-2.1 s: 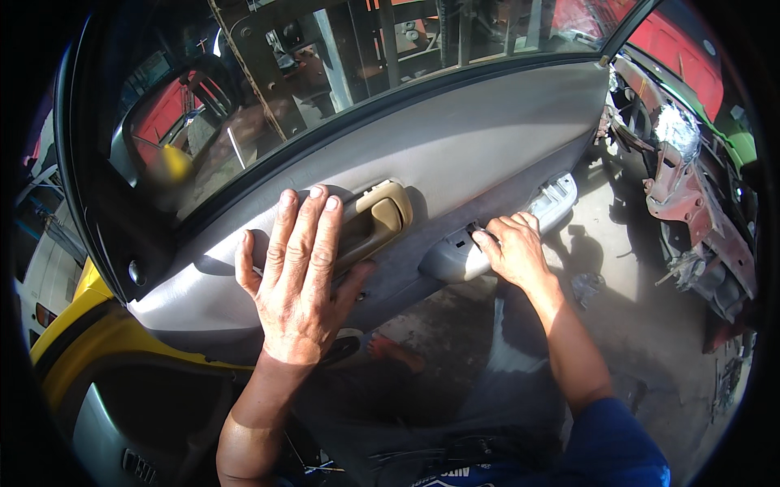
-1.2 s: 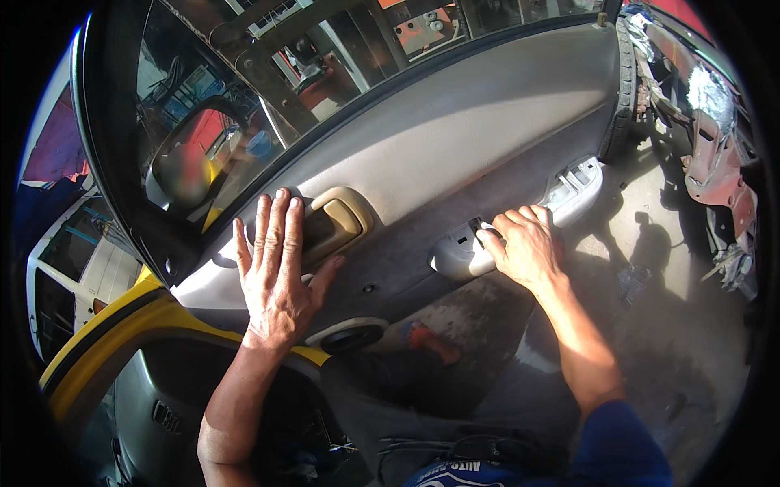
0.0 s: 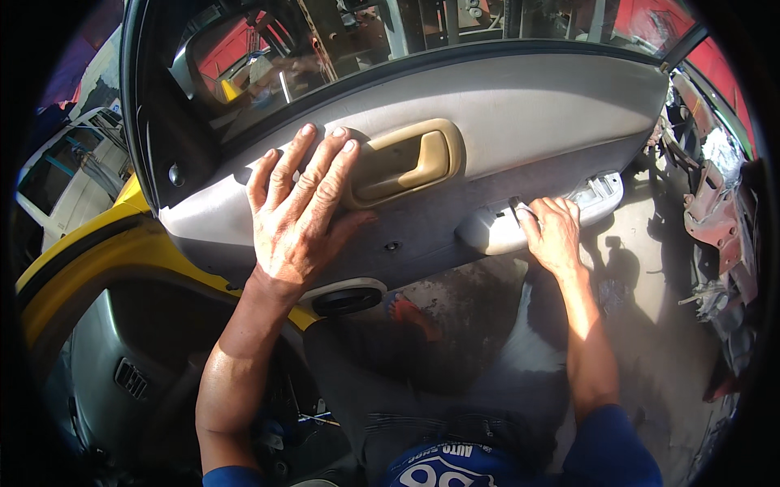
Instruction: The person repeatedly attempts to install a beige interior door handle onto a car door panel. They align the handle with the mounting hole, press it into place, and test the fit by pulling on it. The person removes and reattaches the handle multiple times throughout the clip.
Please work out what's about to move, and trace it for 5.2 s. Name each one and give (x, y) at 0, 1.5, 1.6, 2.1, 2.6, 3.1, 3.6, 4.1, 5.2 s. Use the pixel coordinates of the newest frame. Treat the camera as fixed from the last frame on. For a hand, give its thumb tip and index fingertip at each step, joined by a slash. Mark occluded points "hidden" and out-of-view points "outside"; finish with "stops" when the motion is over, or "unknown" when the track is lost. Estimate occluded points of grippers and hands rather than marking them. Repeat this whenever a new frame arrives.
beige interior door handle: (402, 163) (397, 169) (398, 169) (398, 173) (398, 173) (395, 165) (393, 166) (413, 167) (381, 187)
left hand: (359, 220)/(352, 144) (365, 211)/(352, 137) (363, 210)/(346, 135) (321, 148)/(285, 92) (417, 157)/(347, 67) (377, 208)/(371, 140) (379, 213)/(376, 142) (454, 197)/(465, 128) (392, 152)/(385, 133)
right hand: (520, 212)/(530, 214) (529, 220)/(537, 220) (529, 220)/(537, 220) (527, 219)/(537, 224) (527, 218)/(538, 223) (527, 216)/(536, 220) (528, 219)/(538, 222) (527, 230)/(536, 232) (513, 238)/(521, 233)

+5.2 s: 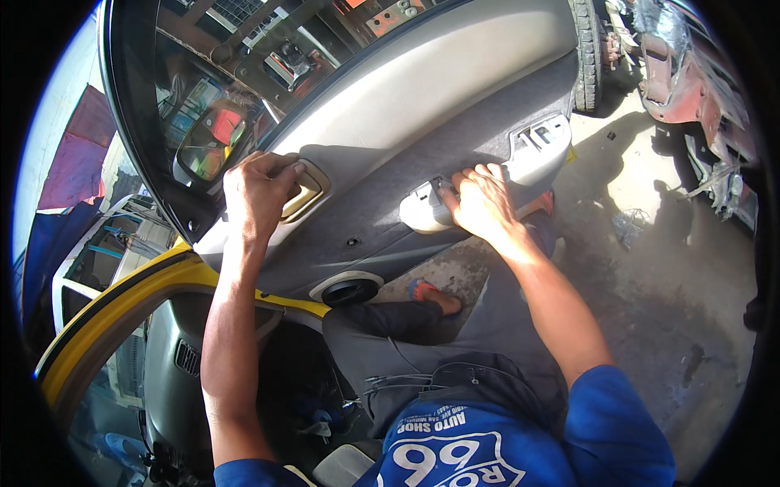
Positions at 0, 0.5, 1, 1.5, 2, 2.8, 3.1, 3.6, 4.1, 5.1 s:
beige interior door handle: (300, 190) (298, 190) (304, 180) (306, 182) (305, 184) (308, 191) (323, 192) (341, 201) (324, 193) (308, 201)
left hand: (298, 168)/(292, 158) (282, 185)/(268, 190) (310, 194)/(278, 183) (319, 205)/(279, 176) (321, 211)/(278, 172) (311, 218)/(291, 212) (330, 232)/(308, 228) (343, 246)/(319, 245) (322, 228)/(296, 226) (318, 234)/(304, 239)
right hand: (446, 193)/(458, 188) (450, 190)/(464, 189) (458, 182)/(475, 183) (460, 181)/(477, 181) (466, 185)/(485, 188) (466, 181)/(485, 183) (477, 189)/(485, 182) (484, 197)/(491, 188) (481, 196)/(489, 188) (472, 188)/(481, 178)

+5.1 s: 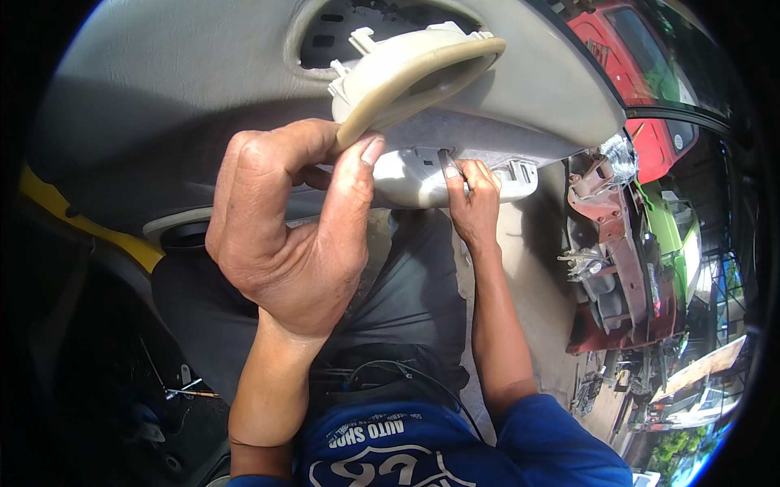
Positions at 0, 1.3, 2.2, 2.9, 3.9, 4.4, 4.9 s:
beige interior door handle: (412, 75) (413, 72) (402, 59) (432, 67) (405, 51) (415, 52) (415, 63)
left hand: (365, 142)/(339, 135) outside/(345, 23) (366, 106)/(345, 78) (396, 115)/(359, 72) (368, 90)/(324, 70) (374, 93)/(340, 73) (373, 107)/(335, 85)
right hand: (450, 173)/(453, 167) (437, 165)/(443, 160) (448, 165)/(452, 160) (437, 108)/(485, 17) (426, 99)/(446, 10) (439, 100)/(461, 24) (439, 109)/(458, 35)

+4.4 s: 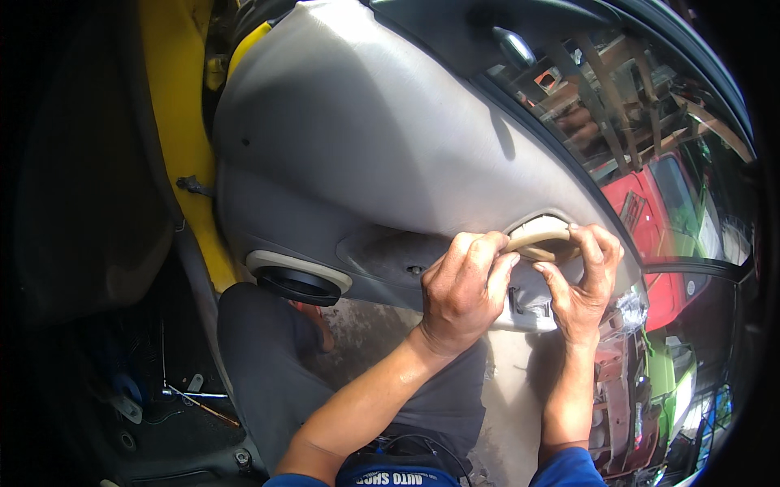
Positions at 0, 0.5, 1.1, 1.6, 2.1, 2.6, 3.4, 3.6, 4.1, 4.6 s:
beige interior door handle: (540, 240) (538, 247) (531, 239) (532, 238) (527, 236) (524, 234) (522, 227) (515, 227) (516, 208) (502, 196)
left hand: (509, 257)/(503, 242) (507, 266)/(499, 250) (497, 255)/(494, 237) (491, 249)/(489, 238) (501, 243)/(491, 232) (494, 231)/(491, 229) (485, 258)/(558, 216) (475, 251)/(554, 211) (486, 228)/(556, 187) (454, 210)/(544, 176)
right hand: (535, 268)/(569, 230) (533, 274)/(567, 239) (533, 270)/(556, 224) (545, 240)/(556, 219) (540, 241)/(556, 217) (529, 239)/(556, 219) (491, 297)/(507, 291) (486, 299)/(500, 296) (488, 296)/(493, 295) (483, 291)/(490, 283)

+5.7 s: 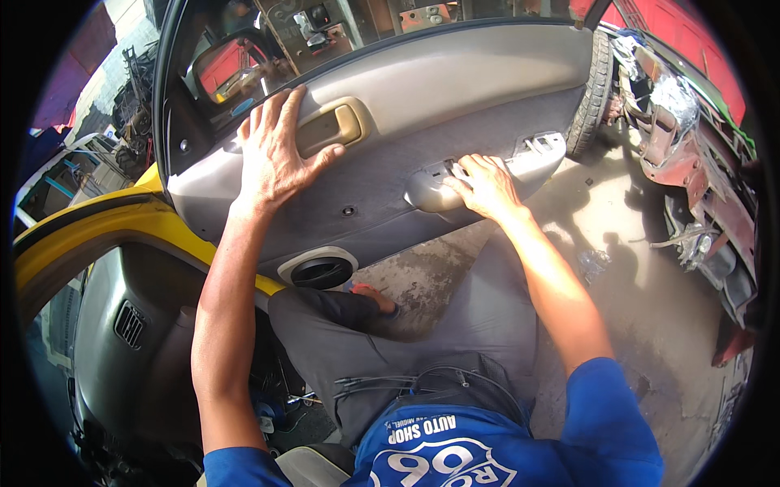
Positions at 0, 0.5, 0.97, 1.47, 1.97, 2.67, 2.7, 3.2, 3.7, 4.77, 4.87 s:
beige interior door handle: (327, 128) (336, 129) (336, 131) (349, 129) (351, 139) (351, 134) (346, 132) (340, 138) (344, 129) (328, 138) (329, 139)
left hand: (340, 152)/(299, 87) (333, 161)/(309, 94) (167, 196)/(163, 191) (154, 141)/(171, 147) (165, 169)/(153, 146) (158, 174)/(146, 153) (158, 175)/(144, 155) (159, 173)/(149, 149) (160, 171)/(150, 150) unknown
right hand: (448, 180)/(462, 167) (448, 102)/(457, 114) (335, 169)/(322, 136) (331, 171)/(347, 149) (324, 193)/(347, 166) (321, 189)/(333, 154) (322, 190)/(331, 151) (347, 176)/(324, 129) (350, 167)/(331, 121) (344, 156)/(305, 120) (346, 158)/(307, 121)

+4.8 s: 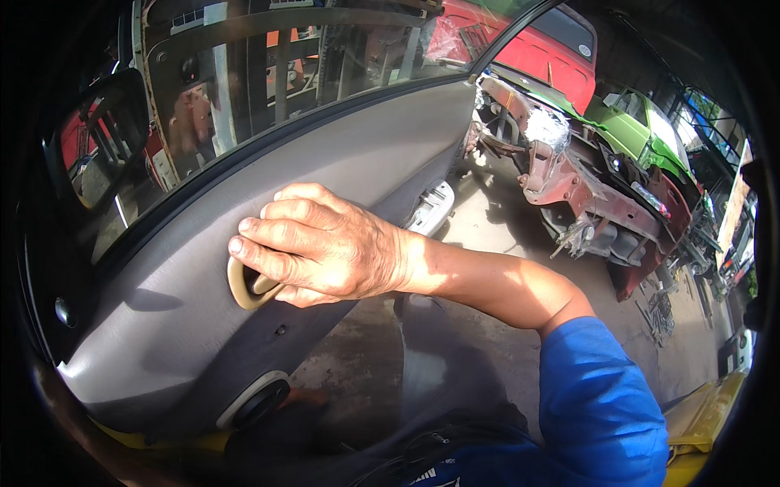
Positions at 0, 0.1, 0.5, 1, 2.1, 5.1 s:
beige interior door handle: (266, 265) (268, 267) (281, 259) (287, 245) (296, 239) (276, 231)
right hand: (283, 285)/(234, 245) (288, 286)/(237, 247) (306, 280)/(251, 244) (310, 260)/(263, 235) (315, 270)/(282, 242) (296, 259)/(260, 211)

